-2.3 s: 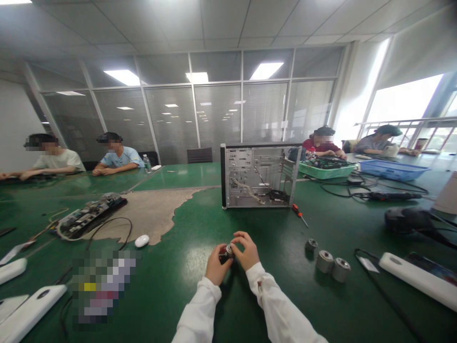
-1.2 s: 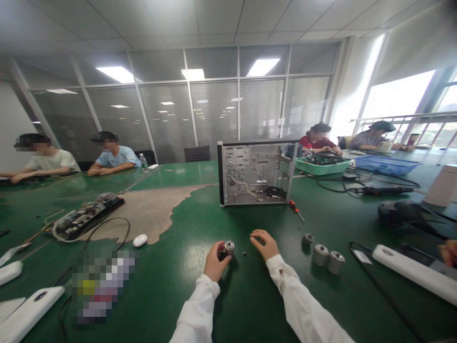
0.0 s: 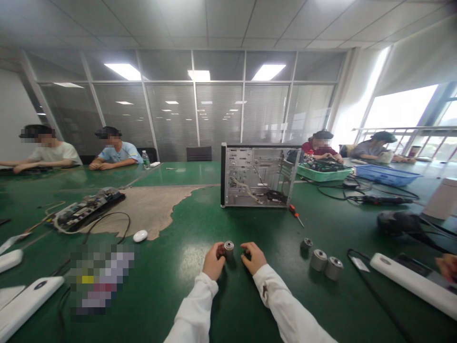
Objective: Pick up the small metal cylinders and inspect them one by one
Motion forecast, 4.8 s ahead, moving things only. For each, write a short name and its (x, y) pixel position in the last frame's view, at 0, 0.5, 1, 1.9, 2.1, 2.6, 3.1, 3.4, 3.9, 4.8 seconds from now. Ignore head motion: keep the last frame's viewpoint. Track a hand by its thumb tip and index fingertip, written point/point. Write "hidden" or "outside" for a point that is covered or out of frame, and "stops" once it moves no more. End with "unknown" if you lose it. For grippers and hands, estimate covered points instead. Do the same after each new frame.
small metal cylinder: (228, 251) (237, 253) (288, 268) (356, 292) stops
small metal cylinder: (333, 268) (333, 268) (333, 268) (333, 268) (333, 268) (333, 268) (333, 268) (333, 268) (329, 274) (229, 251)
right hand: (245, 256)/(240, 248) (239, 261)/(236, 243) (282, 268)/(286, 250) (247, 257)/(240, 257) (282, 264)/(278, 260) (360, 283)/(359, 280) (361, 284)/(358, 281) (344, 270)/(343, 259) (329, 274)/(326, 262) (243, 251)/(240, 239)

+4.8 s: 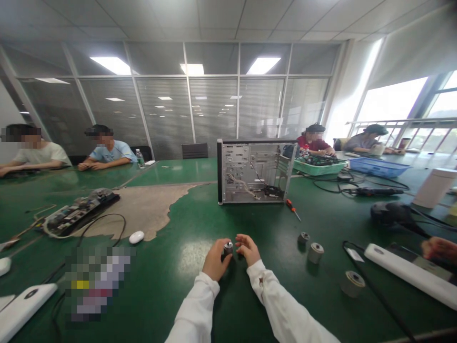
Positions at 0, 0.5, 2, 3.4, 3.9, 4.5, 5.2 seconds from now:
small metal cylinder: (228, 250) (226, 245) (228, 242) (211, 236) (217, 236) (216, 239) (209, 239)
left hand: (230, 256)/(233, 242) (227, 247)/(223, 236) (223, 243)/(224, 240) (204, 236)/(218, 234) (209, 235)/(219, 234) (208, 236)/(219, 239) (203, 238)/(214, 240)
right hand: (242, 249)/(239, 237) (238, 242)/(237, 235) (228, 250)/(229, 239) (231, 245)/(232, 237) stops

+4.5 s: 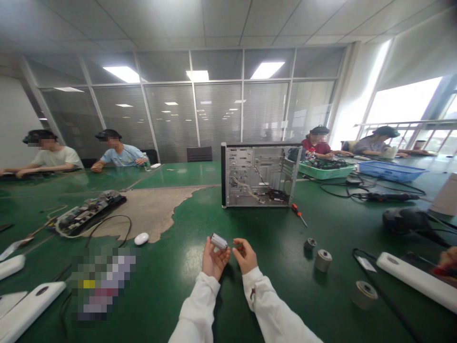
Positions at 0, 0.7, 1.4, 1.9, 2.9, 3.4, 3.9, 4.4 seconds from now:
small metal cylinder: (219, 242) (212, 242) (217, 242) (222, 245) (226, 253) stops
left hand: (211, 239)/(222, 242) (206, 241)/(217, 243) (220, 241)/(218, 241) (228, 253)/(219, 237) (226, 262)/(226, 239) (229, 261)/(224, 242) (223, 262)/(221, 244) (222, 263)/(221, 244)
right hand: (234, 249)/(235, 242) (234, 250)/(234, 243) (232, 252)/(232, 246) (234, 255)/(232, 243) (235, 261)/(230, 246) (236, 258)/(231, 245) (233, 262)/(223, 255) (232, 261)/(223, 253)

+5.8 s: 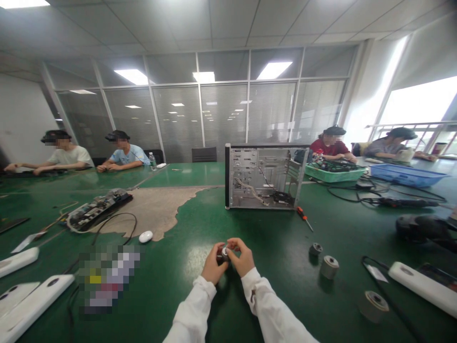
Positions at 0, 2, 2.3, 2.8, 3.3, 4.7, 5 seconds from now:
small metal cylinder: (224, 253) (227, 257) (227, 257) (263, 271) (348, 288) stops
left hand: (226, 264)/(226, 245) (211, 250)/(210, 243) (219, 257)/(221, 248) (228, 262)/(230, 253) (228, 261)/(230, 252) (226, 256)/(227, 249) (227, 256)/(227, 249)
right hand: (230, 251)/(228, 243) (272, 244)/(272, 240) (251, 260)/(246, 247) (263, 277)/(259, 259) (278, 286)/(272, 265) (355, 278)/(351, 277) (342, 268)/(338, 258)

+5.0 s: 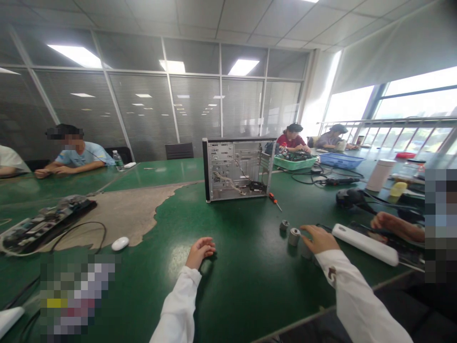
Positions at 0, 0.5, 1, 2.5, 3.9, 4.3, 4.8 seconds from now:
small metal cylinder: (293, 237) (272, 237) (208, 243) (208, 240) (211, 238) (205, 234) (206, 235)
left hand: (211, 246)/(211, 240) (212, 247)/(212, 240) (212, 249)/(208, 232) (210, 246)/(210, 234) (209, 237)/(207, 235) (200, 233)/(205, 233) (199, 233)/(215, 236)
right hand: (303, 236)/(300, 229) (274, 239)/(267, 226) (221, 240)/(223, 229) (219, 251)/(215, 240) (219, 245)/(218, 233) stops

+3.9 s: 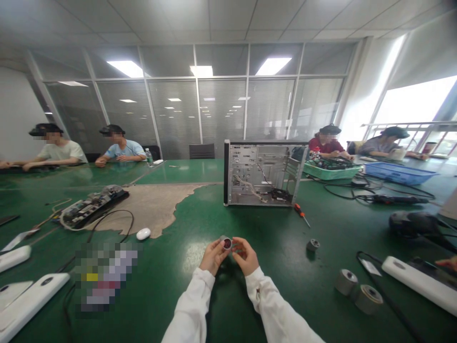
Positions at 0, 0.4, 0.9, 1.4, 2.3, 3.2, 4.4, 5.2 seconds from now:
left hand: (224, 242)/(223, 239) (215, 235)/(221, 236) (215, 236)/(231, 242) (214, 236)/(230, 243) (224, 241)/(214, 235) (229, 257)/(236, 240) (231, 255)/(224, 236) (231, 254)/(226, 239)
right hand: (234, 253)/(234, 240) (233, 254)/(232, 241) (233, 253)/(233, 240) (234, 251)/(234, 240) (233, 248)/(234, 240) (238, 242)/(238, 243) (236, 254)/(230, 243) (232, 259)/(226, 243)

